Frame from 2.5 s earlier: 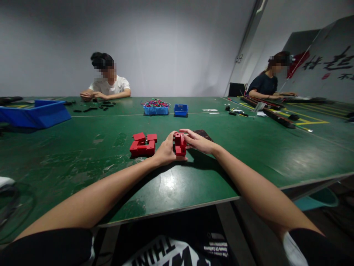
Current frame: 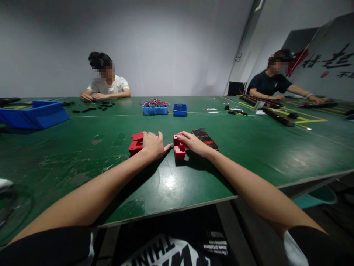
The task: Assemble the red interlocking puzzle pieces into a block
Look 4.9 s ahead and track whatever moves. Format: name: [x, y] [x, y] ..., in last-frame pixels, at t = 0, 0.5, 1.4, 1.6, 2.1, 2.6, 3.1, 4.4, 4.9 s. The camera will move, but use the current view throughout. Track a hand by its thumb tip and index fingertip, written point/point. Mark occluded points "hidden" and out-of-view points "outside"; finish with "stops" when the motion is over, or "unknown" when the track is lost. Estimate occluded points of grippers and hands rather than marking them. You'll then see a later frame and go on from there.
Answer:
small square red puzzle piece: hidden [151, 135] [168, 136] [180, 137] [181, 136] [183, 139] [185, 139] [186, 129] [181, 131]
left hand: [172, 144]/[158, 137] [173, 148]/[164, 141] [172, 147]/[171, 139] [173, 149]/[175, 132] [179, 142]/[174, 127] [186, 158]/[179, 133] [184, 154]/[174, 132] stops
right hand: [176, 137]/[175, 139] [175, 137]/[174, 138] [177, 138]/[175, 137] [177, 138]/[175, 136] [178, 136]/[175, 134] [184, 138]/[179, 134] [182, 146]/[181, 140] [187, 125]/[183, 129] [183, 132]/[182, 126]

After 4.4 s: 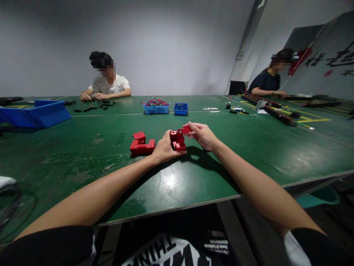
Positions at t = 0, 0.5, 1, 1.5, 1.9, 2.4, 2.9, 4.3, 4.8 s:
small square red puzzle piece: [187, 129] [182, 130] [184, 130] [185, 132] [189, 129] [189, 130] [186, 133] [178, 138] [180, 138]
right hand: [188, 124]/[184, 128] [184, 131]/[183, 126] [186, 130]/[184, 126] [185, 132]/[183, 128] [188, 135]/[189, 126] [189, 136]/[190, 127] [187, 139]/[187, 129] [178, 136]/[179, 136] [174, 138]/[176, 139]

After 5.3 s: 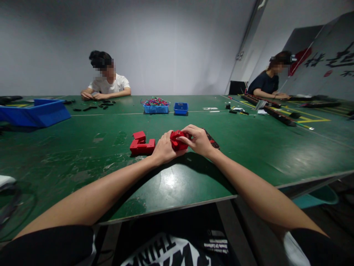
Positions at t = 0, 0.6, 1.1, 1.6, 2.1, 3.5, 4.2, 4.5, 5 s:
right hand: [178, 138]/[179, 136] [181, 133]/[186, 137] [177, 140]/[178, 129] [181, 135]/[175, 122] [182, 135]/[175, 124] [180, 142]/[174, 131] stops

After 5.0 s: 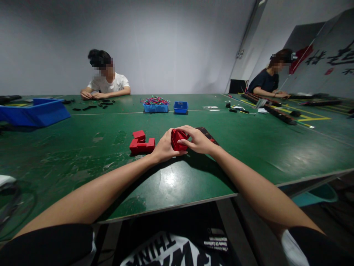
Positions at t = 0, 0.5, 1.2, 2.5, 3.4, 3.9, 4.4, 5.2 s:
partly assembled red puzzle block: [178, 146] [180, 148] [181, 146] [182, 146] [180, 142] [203, 116] [219, 125] [213, 122]
long notched red puzzle piece: [142, 147] [142, 147] [142, 147] [136, 143] [164, 140] [169, 141] [170, 140] [172, 145]
left hand: [186, 153]/[179, 132] [188, 155]/[182, 134] [187, 155]/[179, 128] [158, 144]/[157, 145] [172, 146]/[171, 141] [178, 150]/[177, 146] [179, 148]/[177, 146] [179, 148]/[176, 141]
right hand: [180, 141]/[173, 131] [177, 142]/[173, 134] [176, 137]/[175, 130] [179, 135]/[179, 133] [177, 154]/[176, 136] [196, 123]/[204, 109] [213, 126]/[224, 117] [203, 123]/[213, 113]

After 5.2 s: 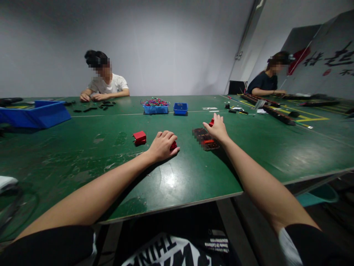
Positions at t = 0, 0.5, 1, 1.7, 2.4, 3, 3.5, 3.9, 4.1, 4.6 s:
long notched red puzzle piece: [173, 146] [172, 141] [176, 133] [180, 139] [178, 142] [177, 142] [175, 143] [173, 137] [174, 137] [179, 143]
left hand: [179, 148]/[176, 142] [178, 145]/[173, 142] [177, 136]/[175, 136] [178, 138]/[174, 132] [178, 137]/[179, 141] [179, 138]/[176, 131] [180, 139]/[177, 131] [172, 132]/[167, 130] [172, 133]/[168, 130] [181, 140]/[180, 147]
right hand: [203, 124]/[213, 114] [176, 151]/[174, 150] [179, 133]/[184, 146] [177, 142]/[178, 141] [177, 139]/[177, 142] [177, 145]/[176, 143] [178, 146]/[176, 146] [175, 149]/[174, 142] [177, 143]/[177, 132] [180, 133]/[180, 127]

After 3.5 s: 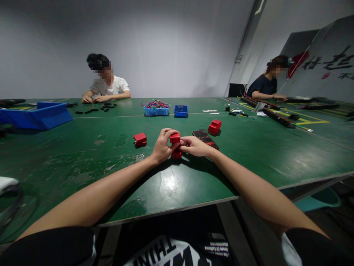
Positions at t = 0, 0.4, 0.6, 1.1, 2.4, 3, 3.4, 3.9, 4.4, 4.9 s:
left hand: [180, 141]/[177, 134] [173, 134]/[168, 132] [173, 135]/[169, 132] [182, 142]/[181, 149] [178, 140]/[178, 147] stops
right hand: [178, 148]/[177, 148] [175, 152]/[175, 144] [177, 145]/[177, 134] [180, 136]/[181, 129] [181, 139]/[177, 131] [182, 139]/[177, 132] stops

